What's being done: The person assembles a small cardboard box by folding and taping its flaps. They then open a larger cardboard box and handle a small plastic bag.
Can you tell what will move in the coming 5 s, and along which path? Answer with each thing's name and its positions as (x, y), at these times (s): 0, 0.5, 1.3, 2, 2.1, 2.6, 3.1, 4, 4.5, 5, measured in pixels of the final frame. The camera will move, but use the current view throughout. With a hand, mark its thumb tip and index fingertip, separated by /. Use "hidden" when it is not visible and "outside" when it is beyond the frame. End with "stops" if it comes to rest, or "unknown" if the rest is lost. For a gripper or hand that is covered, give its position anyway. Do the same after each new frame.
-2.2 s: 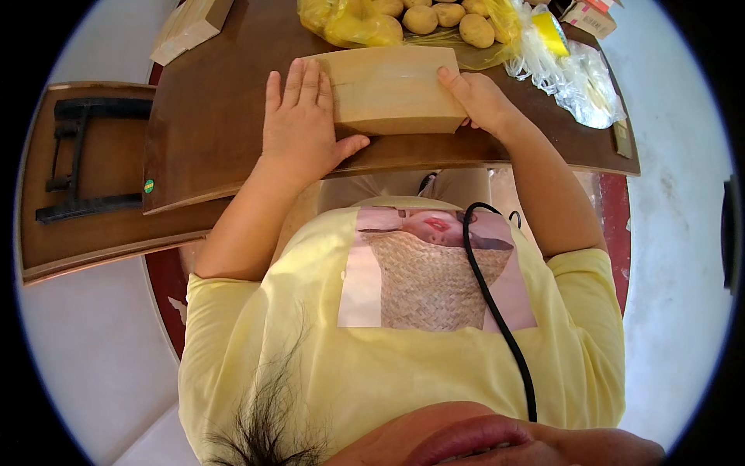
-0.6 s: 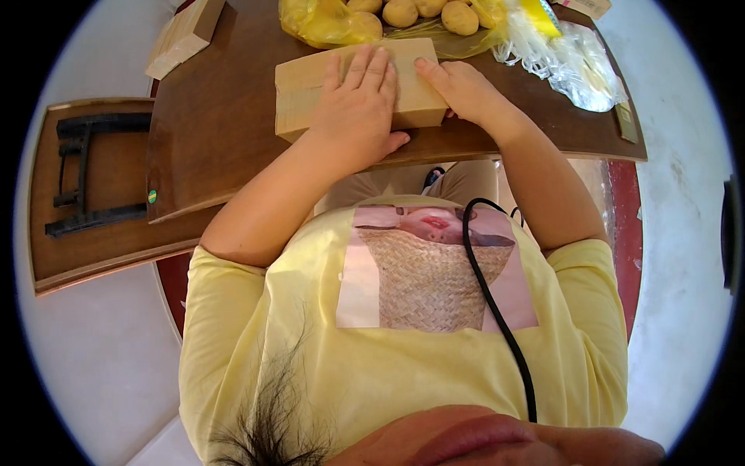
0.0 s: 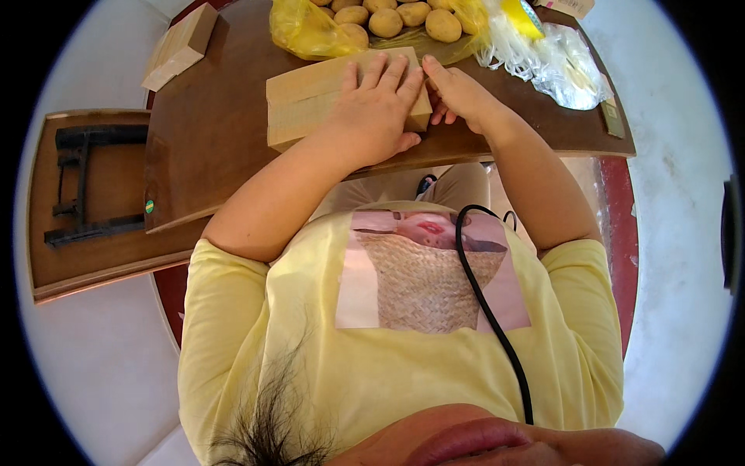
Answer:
small cardboard box with yellow tape: (346, 97) (349, 99) (348, 99) (358, 98) (358, 98) (350, 100) (350, 96) (381, 99) (380, 99) (385, 95)
left hand: (409, 132)/(417, 68) (415, 123)/(442, 90) (410, 124)/(416, 98) (241, 127)/(251, 121) (247, 113)/(261, 112) (270, 92)/(287, 104) (273, 84)/(290, 92) (308, 83)/(321, 93) (275, 79)/(299, 87) (286, 86)/(306, 95)
right hand: (423, 59)/(417, 98) (405, 50)/(421, 90) (403, 55)/(425, 96) (402, 65)/(432, 100) (402, 65)/(432, 100) (395, 71)/(425, 104) (395, 71)/(424, 105) (432, 73)/(459, 115) (434, 72)/(459, 112) (441, 70)/(458, 106)

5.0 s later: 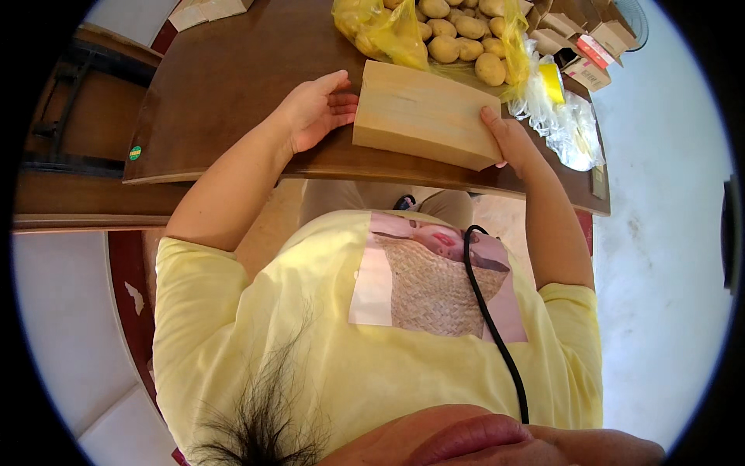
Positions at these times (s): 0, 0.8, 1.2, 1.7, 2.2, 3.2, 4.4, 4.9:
left hand: (344, 71)/(352, 86) (333, 68)/(345, 81) (351, 70)/(365, 79) (340, 71)/(345, 76) (327, 82)/(339, 85) (365, 172)/(340, 102) (372, 167)/(354, 98) (370, 144)/(342, 69)

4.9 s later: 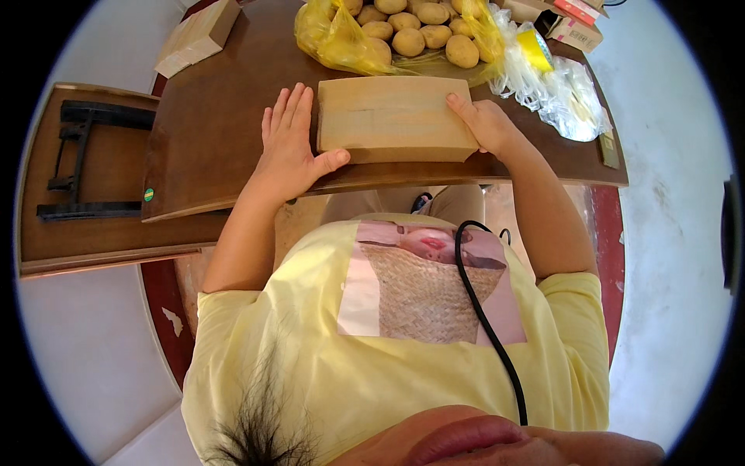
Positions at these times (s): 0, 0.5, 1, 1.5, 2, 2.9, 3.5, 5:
left hand: (344, 156)/(304, 90) (358, 172)/(325, 111) (360, 171)/(333, 113) (358, 174)/(330, 112) (356, 166)/(326, 119) (304, 108)/(317, 100) (376, 158)/(350, 83) (446, 142)/(459, 103)
right hand: (446, 96)/(462, 135) (453, 95)/(466, 135) (453, 98)/(465, 137) (446, 99)/(463, 138) (443, 99)/(460, 134) (451, 95)/(464, 133) (448, 97)/(462, 135) (464, 109)/(458, 134)

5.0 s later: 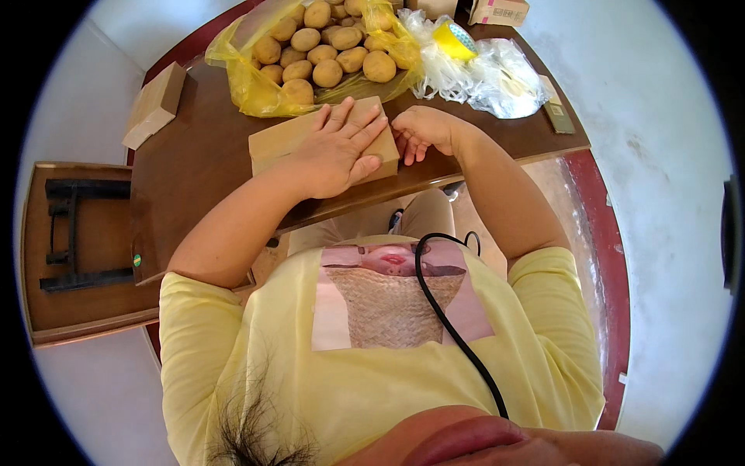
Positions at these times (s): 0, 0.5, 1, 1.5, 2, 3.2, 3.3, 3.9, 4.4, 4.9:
small cardboard box with yellow tape: (324, 147) (324, 150) (325, 149) (322, 152) (304, 134) (256, 143) (255, 143) (254, 150) stops
left hand: (373, 161)/(380, 120) (376, 157)/(398, 121) (395, 182)/(401, 117) (374, 170)/(397, 109) (308, 168)/(294, 79) (264, 184)/(246, 128) (261, 184)/(245, 127) (258, 173)/(243, 116) (260, 171)/(248, 113) (266, 168)/(241, 101)
right hand: (389, 123)/(391, 149) (395, 145)/(392, 147) (401, 184)/(399, 155) (383, 179)/(390, 145) (346, 167)/(352, 85) (295, 186)/(263, 120) (294, 187)/(262, 120) (289, 186)/(265, 112) (292, 173)/(264, 97) (286, 178)/(270, 106)

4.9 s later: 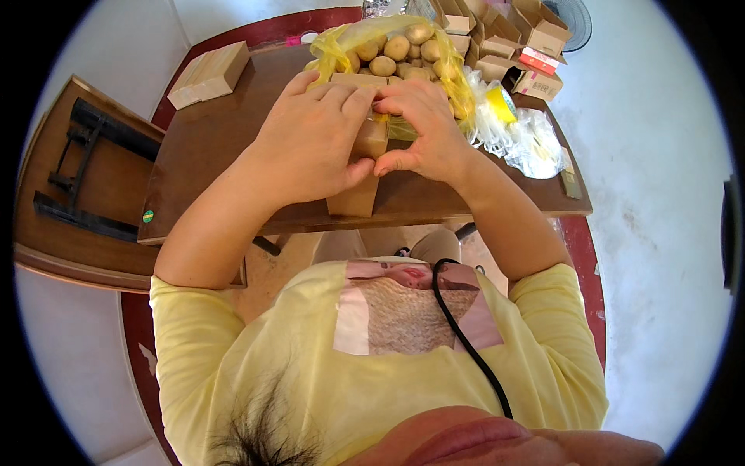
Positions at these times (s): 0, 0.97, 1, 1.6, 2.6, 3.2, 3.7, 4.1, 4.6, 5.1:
small cardboard box with yellow tape: (353, 142) (345, 149) (341, 150) (278, 159) (284, 182) stops
left hand: (362, 157)/(366, 93) (357, 159)/(369, 83) (353, 159)/(366, 83) (268, 192)/(233, 129) (230, 197)/(221, 181) (232, 196)/(224, 181) (229, 196)/(222, 181) (225, 199)/(218, 183) (228, 198)/(220, 182) (229, 192)/(224, 177)
right hand: (375, 172)/(380, 108) (365, 129)/(370, 75) (360, 128)/(365, 75) (324, 211)/(318, 151) (317, 190)/(313, 137) (356, 136)/(344, 122) (384, 123)/(362, 124) (334, 210)/(342, 164) (311, 213)/(339, 153) (320, 219)/(343, 156)

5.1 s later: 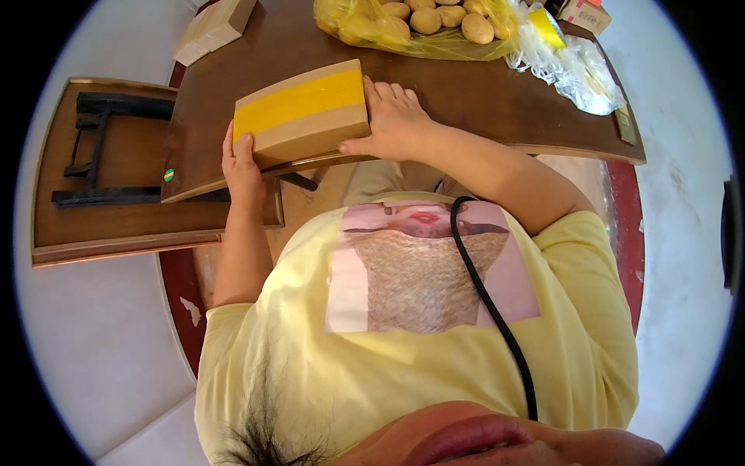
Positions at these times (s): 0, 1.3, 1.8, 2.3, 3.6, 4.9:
right hand: (346, 151)/(367, 80) (365, 150)/(374, 125) (366, 151)/(371, 118) (366, 151)/(371, 119) (376, 146)/(373, 99) (375, 115)/(364, 89)

